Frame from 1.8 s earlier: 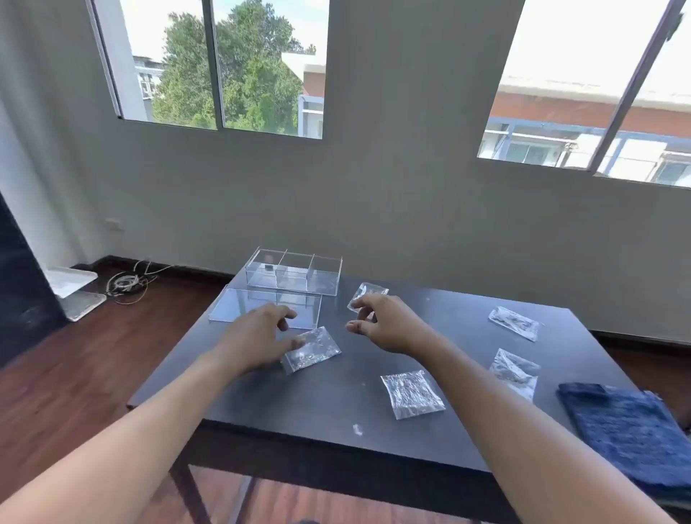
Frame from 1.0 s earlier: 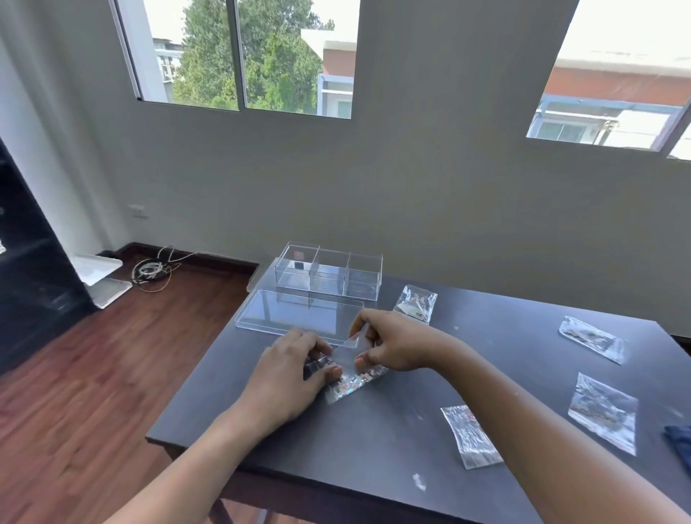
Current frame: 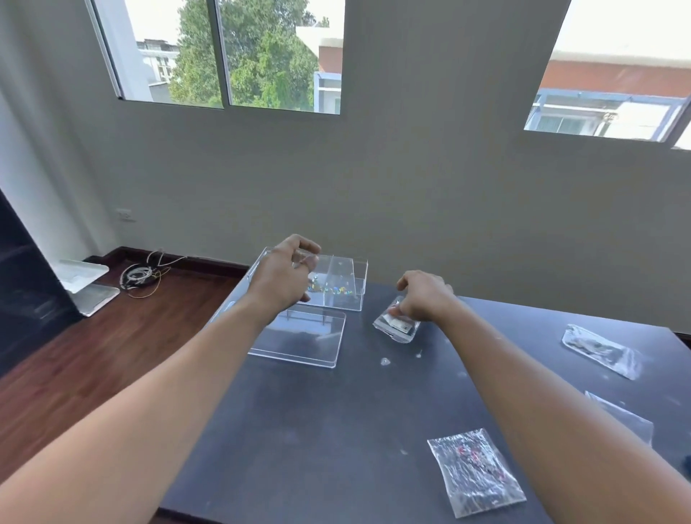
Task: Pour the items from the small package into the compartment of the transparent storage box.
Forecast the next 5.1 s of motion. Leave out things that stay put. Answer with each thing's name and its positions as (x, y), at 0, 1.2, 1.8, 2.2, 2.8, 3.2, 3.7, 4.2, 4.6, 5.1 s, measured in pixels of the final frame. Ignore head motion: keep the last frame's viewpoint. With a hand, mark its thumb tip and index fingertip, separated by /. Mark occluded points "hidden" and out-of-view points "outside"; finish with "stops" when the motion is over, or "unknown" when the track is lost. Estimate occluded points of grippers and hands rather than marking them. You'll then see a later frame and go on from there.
clear plastic packet of gold beads: (330, 278) (312, 281) (310, 280) (307, 279) (307, 281) (309, 286) (315, 288) (309, 290) stops
clear plastic packet of metal pieces: (396, 322) (347, 265) (345, 278) (343, 279) (341, 285) (343, 288) (344, 293) stops
left hand: (313, 257)/(319, 253) (318, 264)/(319, 256) (310, 255)/(318, 252) (320, 266)/(309, 237) (306, 264)/(302, 249) (314, 261)/(308, 268) (314, 265)/(304, 286) (375, 305)/(377, 304) (405, 325)/(404, 320) (397, 324)/(394, 318)
right hand: (391, 310)/(400, 287) (351, 236)/(339, 237) (354, 278)/(357, 266) (351, 273)/(347, 260) (353, 269)/(355, 274) (358, 277)/(356, 287) (353, 276)/(344, 285) (431, 358)/(421, 345) (471, 478)/(449, 428) (466, 464)/(474, 451)

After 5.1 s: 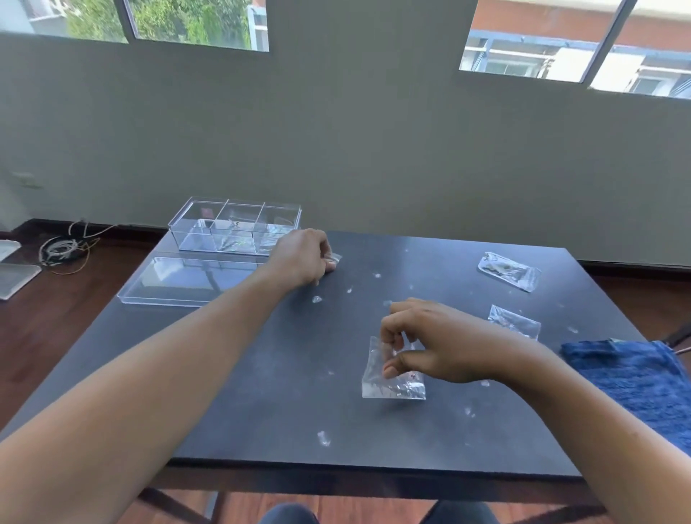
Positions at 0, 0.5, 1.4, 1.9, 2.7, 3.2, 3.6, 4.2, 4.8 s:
tiny clear plastic packet: (331, 258) (257, 200) hidden hidden hidden hidden hidden hidden hidden
clear plastic packet of red beads: (392, 371) (343, 243) (271, 210) (274, 229) (267, 225) stops
narrow clear plastic packet: (509, 271) (509, 271) (509, 271) (509, 271) (509, 271) (509, 271) (519, 273) (515, 270) (485, 226)
square clear zip packet: (514, 323) (514, 323) (514, 323) (514, 323) (514, 323) (514, 323) (529, 336) (528, 339) (542, 317)
left hand: (329, 264)/(325, 259) (260, 199)/(254, 198) (246, 210)/(245, 219) (247, 217)/(242, 212) (329, 263)/(331, 254) (484, 259)/(484, 256) (509, 272)/(504, 252) (501, 272)/(494, 260) (472, 233)/(456, 226)
right hand: (381, 371)/(388, 360) (344, 232)/(352, 234) (283, 199)/(278, 195) (284, 219)/(279, 223) (360, 239)/(356, 220) (516, 340)/(529, 315) (513, 346)/(530, 318) (518, 347)/(533, 326) (539, 314)/(540, 297)

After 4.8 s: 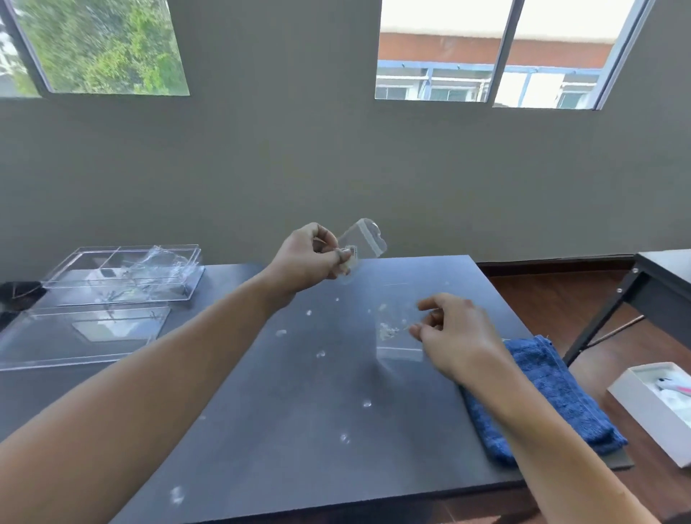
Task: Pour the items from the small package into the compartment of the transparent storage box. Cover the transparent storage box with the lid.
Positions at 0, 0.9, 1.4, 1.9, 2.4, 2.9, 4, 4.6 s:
narrow clear plastic packet: (357, 244) (61, 249) (87, 256) hidden hidden hidden hidden hidden
square clear zip packet: (399, 330) (81, 264) (96, 272) (91, 276) hidden hidden hidden hidden
left hand: (349, 253)/(334, 248) (54, 251)/(56, 237) (76, 259)/(75, 248) (75, 264)/(81, 277) (104, 269)/(137, 255) (140, 284)/(142, 288) outside/(9, 313) outside
right hand: (414, 325)/(418, 307) (120, 249)/(110, 249) (124, 264)/(142, 279) (115, 262)/(126, 273) (125, 272)/(137, 245) (137, 295)/(163, 288) (103, 365)/(124, 347) (115, 336)/(118, 338)

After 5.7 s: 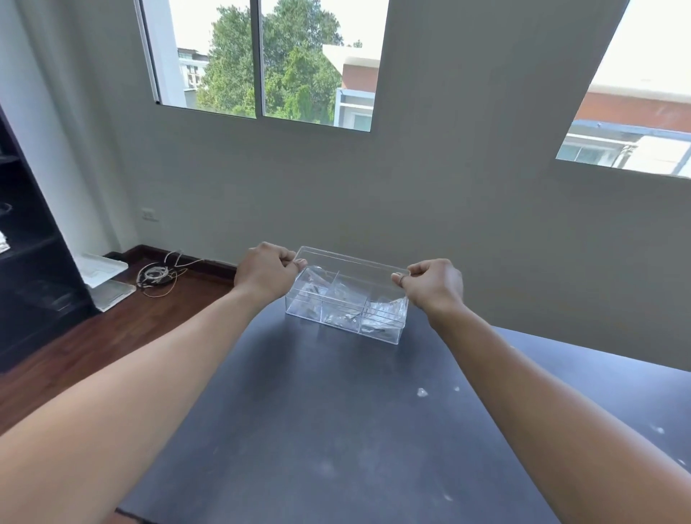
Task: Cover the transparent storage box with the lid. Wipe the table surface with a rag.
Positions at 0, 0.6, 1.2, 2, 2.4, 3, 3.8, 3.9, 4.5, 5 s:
transparent box lid: (349, 277) (347, 290) (345, 290) (342, 293) (341, 295) (342, 288) stops
left hand: (304, 260)/(296, 270) (304, 268)/(300, 272) (309, 273)/(315, 263) (310, 271)/(319, 272) (307, 272)/(318, 263) (351, 312)/(356, 292) outside outside outside (686, 503)/(677, 470)
right hand: (395, 273)/(412, 283) (394, 290)/(405, 294) (387, 288)/(390, 289) (349, 323)/(368, 274) (365, 296)/(373, 276) (445, 333)/(434, 333) outside outside outside outside

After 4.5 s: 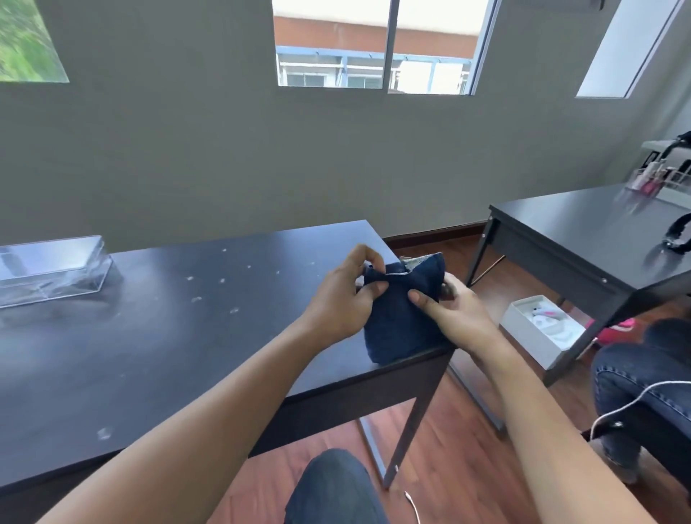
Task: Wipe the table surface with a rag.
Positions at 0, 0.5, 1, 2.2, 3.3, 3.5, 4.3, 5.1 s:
blue rag: (404, 309) (278, 324) (179, 360) (135, 321) (93, 376) (181, 361) (195, 352) (243, 314)
left hand: (379, 283)/(381, 273) (244, 290)/(234, 274) (85, 336)/(93, 319) outside (44, 352)/(56, 327) (47, 351)/(57, 326) (45, 350)/(56, 325) (111, 319)/(120, 301)
right hand: (408, 291)/(420, 274) (313, 291)/(317, 279) (230, 351)/(179, 335) (113, 334)/(125, 308) (91, 405)/(83, 367) (196, 386)/(183, 355) (205, 374)/(192, 350) (254, 337)/(237, 316)

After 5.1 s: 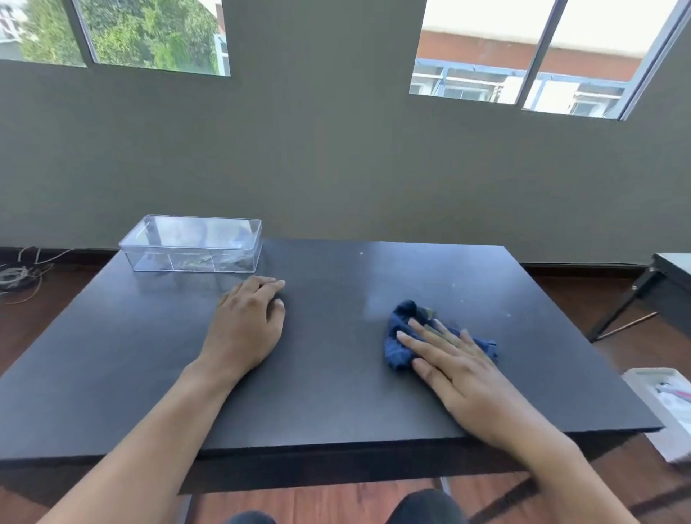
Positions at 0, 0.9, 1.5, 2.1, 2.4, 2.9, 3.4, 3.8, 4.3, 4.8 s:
blue rag: (430, 338) (541, 326) (422, 359) (370, 264) (384, 336) (478, 273) (381, 343) (403, 281) (305, 330) (196, 341)
left hand: (274, 304)/(280, 288) (277, 307)/(281, 295) (278, 305)/(282, 293) (276, 307)/(282, 296) (276, 306)/(281, 294) (277, 306)/(281, 294) (271, 307)/(272, 297) (209, 321)/(206, 299) (199, 322)/(197, 299) (122, 326)/(135, 313)
right hand: (418, 360)/(398, 332) (518, 336)/(507, 313) (412, 392)/(388, 359) (344, 271)/(341, 256) (374, 363)/(353, 334) (450, 273)/(448, 261) (374, 372)/(351, 342) (388, 292)/(373, 277) (294, 361)/(273, 330) (151, 368)/(152, 331)

